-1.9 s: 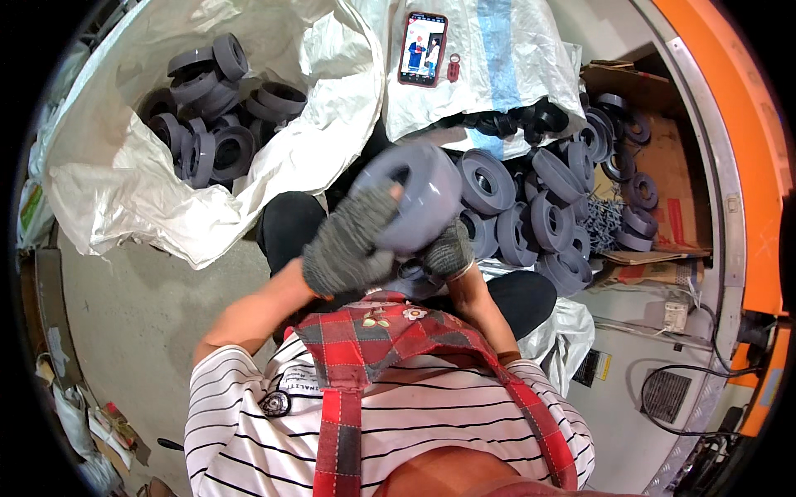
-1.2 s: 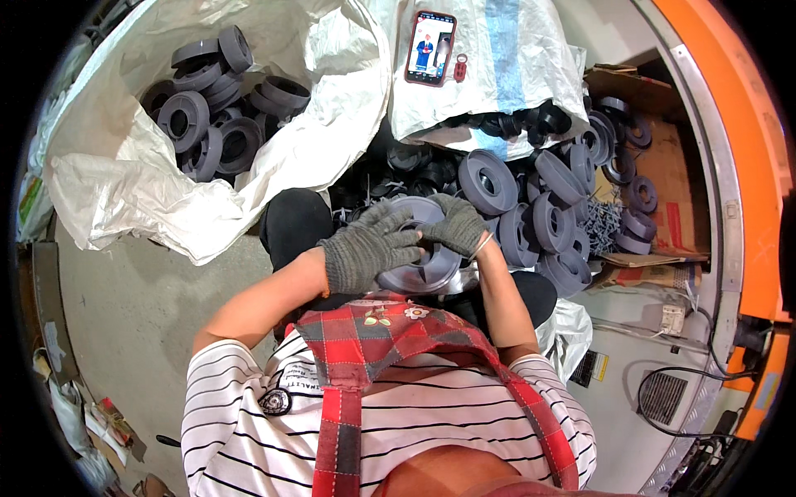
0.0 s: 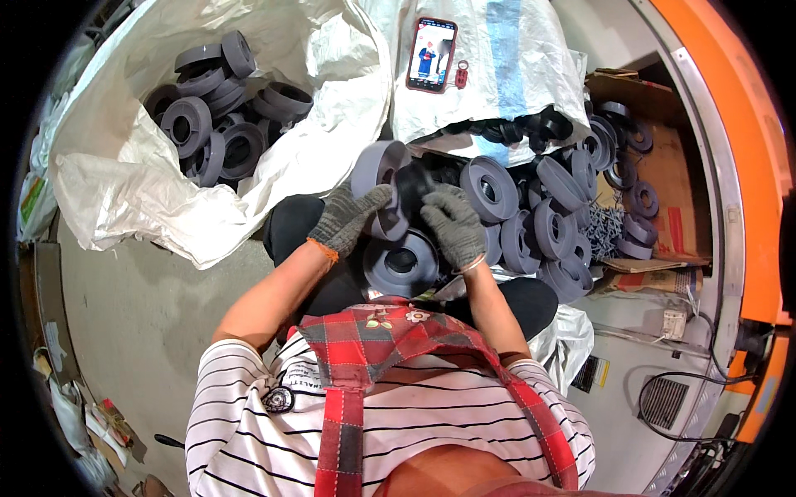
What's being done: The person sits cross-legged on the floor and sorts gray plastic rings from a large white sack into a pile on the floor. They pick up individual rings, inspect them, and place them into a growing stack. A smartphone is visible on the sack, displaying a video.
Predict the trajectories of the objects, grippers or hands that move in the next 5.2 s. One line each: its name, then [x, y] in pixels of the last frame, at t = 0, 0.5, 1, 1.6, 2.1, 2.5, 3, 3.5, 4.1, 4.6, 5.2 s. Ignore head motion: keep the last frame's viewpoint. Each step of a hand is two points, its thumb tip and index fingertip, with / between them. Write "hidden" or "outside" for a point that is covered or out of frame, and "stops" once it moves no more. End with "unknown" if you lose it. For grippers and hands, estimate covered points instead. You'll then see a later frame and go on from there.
gray plastic ring: [381, 189] [402, 203] [405, 205] [404, 204] [426, 210] [422, 213] [403, 197] [227, 131] stops
gray plastic ring: [400, 263] [400, 263] [400, 263] [400, 263] [400, 263] [400, 263] [400, 263] [397, 240] [382, 201] [378, 200] [402, 208]
black threaded plastic cap: [415, 186] [419, 210] [419, 214] [421, 212] [417, 200] [414, 200] [394, 182] [225, 127] stops
left hand: [388, 193]/[383, 182] [403, 230]/[394, 194] [408, 230]/[403, 205] [416, 239]/[404, 199] [388, 265]/[411, 216] [400, 268]/[414, 214] [381, 253]/[394, 197] [385, 213]/[355, 168] [389, 193]/[387, 195] [389, 193]/[381, 192] [400, 219]/[394, 205]
right hand: [427, 211]/[430, 202] [400, 231]/[427, 190] [398, 245]/[420, 195] [397, 228]/[415, 194] [411, 221]/[406, 197] [406, 222]/[407, 198] [395, 234]/[399, 195] [409, 229]/[419, 199] [421, 197]/[423, 185] [404, 203]/[411, 192] [402, 220]/[423, 178]

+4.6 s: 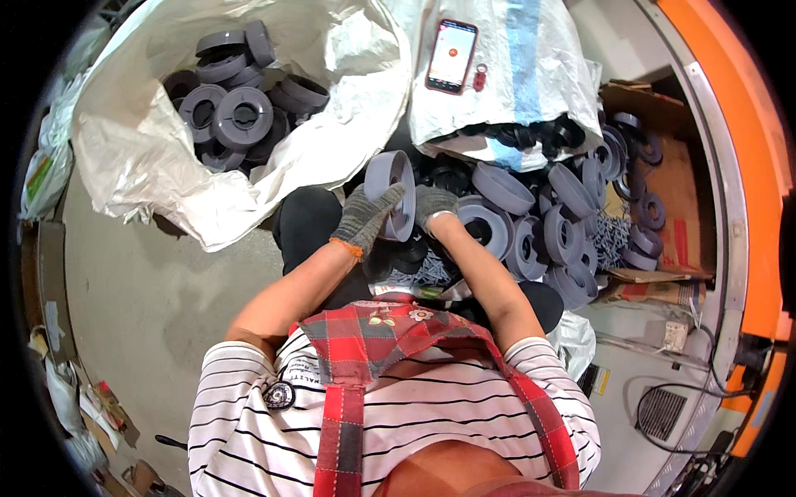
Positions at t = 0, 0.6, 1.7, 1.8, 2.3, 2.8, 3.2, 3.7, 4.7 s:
gray plastic ring: [391, 195] [414, 204] [413, 205] [421, 202] [439, 210] [436, 210] [375, 140] [256, 123] [256, 123]
gray plastic ring: [502, 189] [502, 189] [502, 189] [502, 189] [502, 189] [502, 189] [502, 189] [456, 194] [399, 197]
gray plastic ring: [480, 230] [480, 230] [480, 230] [480, 230] [480, 230] [480, 230] [462, 242] [426, 278] [426, 278]
black threaded plastic cap: hidden [429, 202] [428, 207] [428, 206] [427, 201] [420, 202] [361, 130] [259, 121] [259, 121]
left hand: [401, 189]/[392, 188] [411, 215]/[405, 201] [425, 231]/[414, 200] [435, 243]/[423, 195] [394, 259]/[426, 217] [393, 256]/[407, 186] [367, 200]/[374, 152] [406, 194]/[398, 194] [406, 187]/[402, 192]
right hand: [413, 201]/[420, 191] [413, 216]/[434, 176] [409, 220]/[424, 194] [422, 214]/[421, 191] [450, 207]/[431, 185] [442, 207]/[430, 188] [436, 194]/[439, 174] [436, 235]/[449, 197] [437, 207]/[443, 177]

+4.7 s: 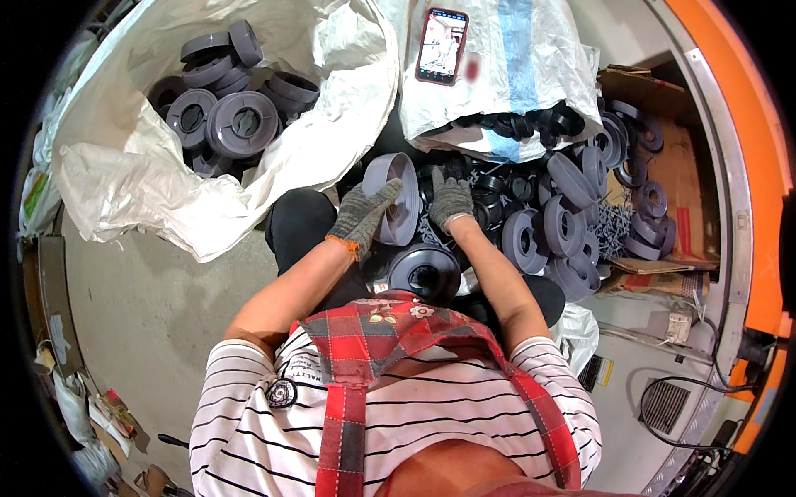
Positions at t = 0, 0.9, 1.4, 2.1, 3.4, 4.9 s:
gray plastic ring: [391, 199] [385, 202] [414, 209] [423, 205] [248, 126] [248, 126]
gray plastic ring: [424, 275] [424, 275] [424, 275] [424, 275] [415, 269] [403, 218]
black threaded plastic cap: [430, 181] [428, 188] [427, 212] [435, 213] [248, 121] [248, 121]
left hand: [399, 185]/[396, 189] [393, 187]/[390, 189] [410, 200]/[412, 193] [434, 243]/[421, 192] [394, 221]/[371, 162] [404, 211]/[401, 210]
right hand: [434, 201]/[440, 170] [435, 185]/[442, 171] [430, 200]/[433, 188] [412, 230]/[424, 197] [421, 254]/[424, 231] [450, 203]/[448, 190]

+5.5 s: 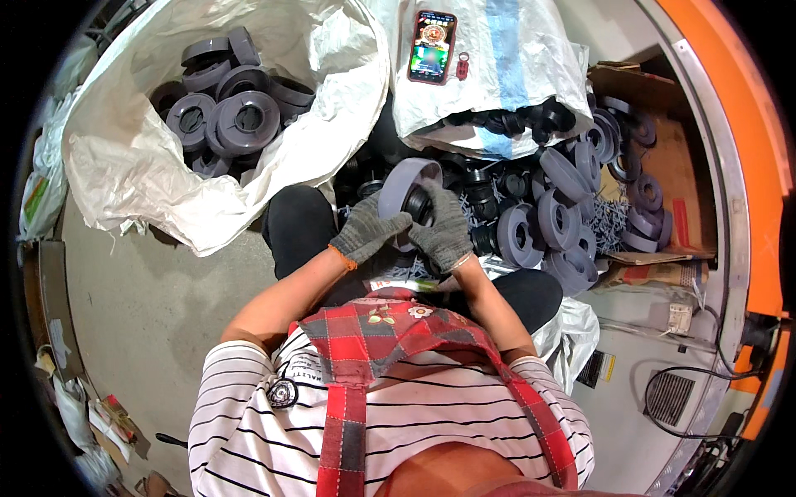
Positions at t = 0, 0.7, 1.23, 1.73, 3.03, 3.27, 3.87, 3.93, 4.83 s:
gray plastic ring: [409, 199] [407, 219] [435, 206] [441, 197] [236, 89] stops
gray plastic ring: [520, 236] [520, 236] [520, 236] [520, 236] [388, 205] [413, 215] [421, 225] [427, 217] [436, 192]
black threaded plastic cap: [420, 204] [418, 223] [423, 197] [428, 186] [238, 84] hidden hidden hidden hidden
black threaded plastic cap: hidden hidden hidden hidden [443, 195] [428, 207] [435, 230] [441, 221] [433, 178]
left hand: [408, 221]/[400, 198] [407, 225]/[399, 210] [400, 256]/[419, 206] [406, 249]/[431, 211] [398, 202]/[394, 199] [413, 207]/[418, 207] [429, 224]/[428, 221] [435, 235]/[430, 213] [420, 237]/[431, 178]
right hand: [405, 224]/[427, 183] [411, 244]/[420, 198] [435, 215]/[428, 193] [438, 216]/[449, 190] [427, 206]/[447, 192] [415, 209]/[436, 185] [421, 246]/[432, 209] [425, 236]/[434, 205] [443, 202]/[444, 179]

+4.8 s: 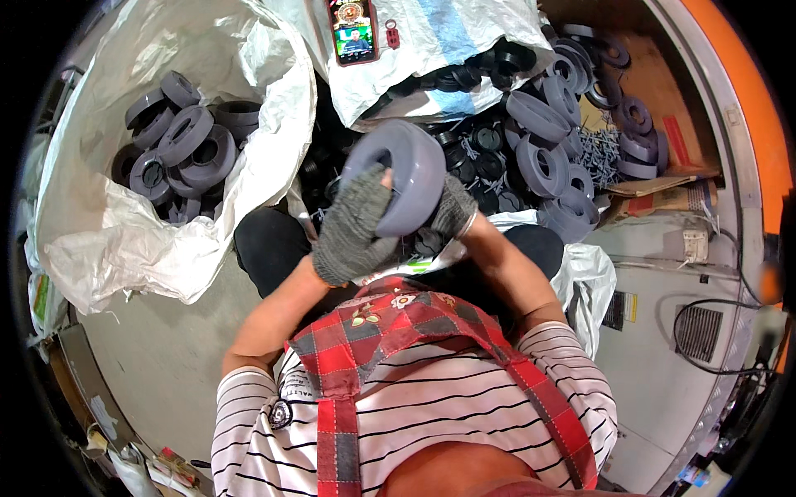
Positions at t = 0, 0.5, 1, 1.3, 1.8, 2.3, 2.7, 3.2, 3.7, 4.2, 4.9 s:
gray plastic ring: [394, 176] [210, 149] [210, 149] [210, 149] [210, 149] [210, 149] [210, 149] [210, 149] [210, 149] [200, 192] [197, 226]
gray plastic ring: [537, 116] [501, 119] [353, 181] [363, 183] [386, 188] [387, 198] [379, 207] [372, 180] [239, 83] [126, 130] [126, 130]
black threaded plastic cap: [382, 165] [203, 158] stops
black threaded plastic cap: hidden hidden hidden [436, 157] [405, 180] [409, 194] [402, 206] [404, 178] [227, 138] [125, 130] [125, 130]
left hand: [389, 227]/[378, 167] [363, 181]/[350, 163] [365, 174]/[365, 173] [374, 178]/[370, 175] [392, 197]/[385, 183] [397, 202]/[395, 187] [386, 205]/[387, 195] [391, 215]/[362, 160] [268, 127]/[232, 95] [215, 168]/[210, 157] [199, 171]/[188, 166]
right hand: [408, 183]/[404, 159] [483, 146]/[495, 139] [444, 147]/[448, 134] [430, 158]/[440, 145] [401, 212]/[406, 158] [404, 227]/[400, 167] [400, 231]/[391, 180] [393, 197]/[386, 199] [396, 198]/[389, 200] [405, 215]/[407, 207] [505, 175]/[522, 141]

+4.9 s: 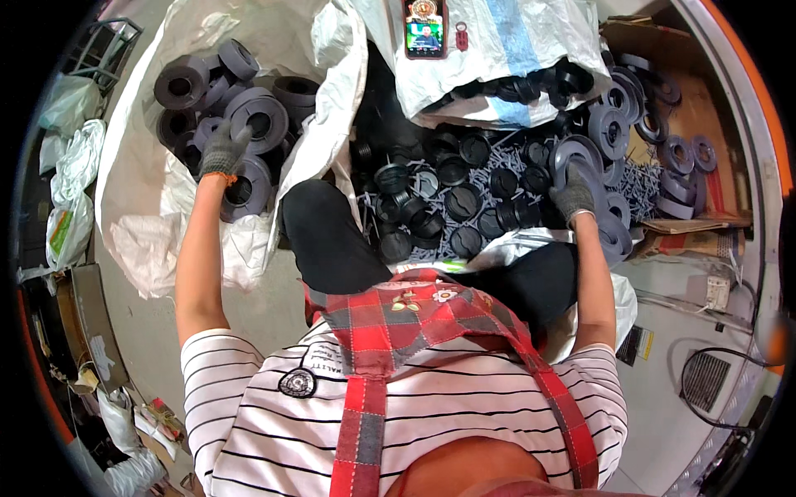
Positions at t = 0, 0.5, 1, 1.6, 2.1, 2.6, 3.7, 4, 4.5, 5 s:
gray plastic ring: [578, 178] [428, 166] [407, 163] [443, 172] [445, 172] [327, 95] [234, 121] stops
gray plastic ring: [577, 154] [577, 154] [577, 154] [577, 154] [577, 154] [577, 154] [418, 173] [447, 177] [444, 192] [466, 167]
black threaded plastic cap: hidden hidden hidden [454, 173] [456, 174] hidden [229, 121] stops
black threaded plastic cap: hidden hidden hidden hidden hidden hidden [470, 157] [462, 172] [452, 200] hidden
left hand: [252, 135]/[241, 128] [419, 158]/[420, 159] [422, 151]/[407, 156] [433, 171]/[436, 170] [445, 188]/[441, 167] [373, 145]/[313, 90] [427, 167]/[420, 157] [446, 178]/[446, 167] [436, 182]/[442, 181] [440, 216]/[436, 142]
right hand: [550, 191]/[571, 161] [460, 174]/[463, 156] [464, 153]/[470, 148] [448, 197]/[456, 146] [451, 185]/[453, 180] [480, 163]/[490, 159] [465, 167]/[479, 139] [458, 191]/[466, 147] [454, 217]/[445, 181] [449, 185]/[454, 151]

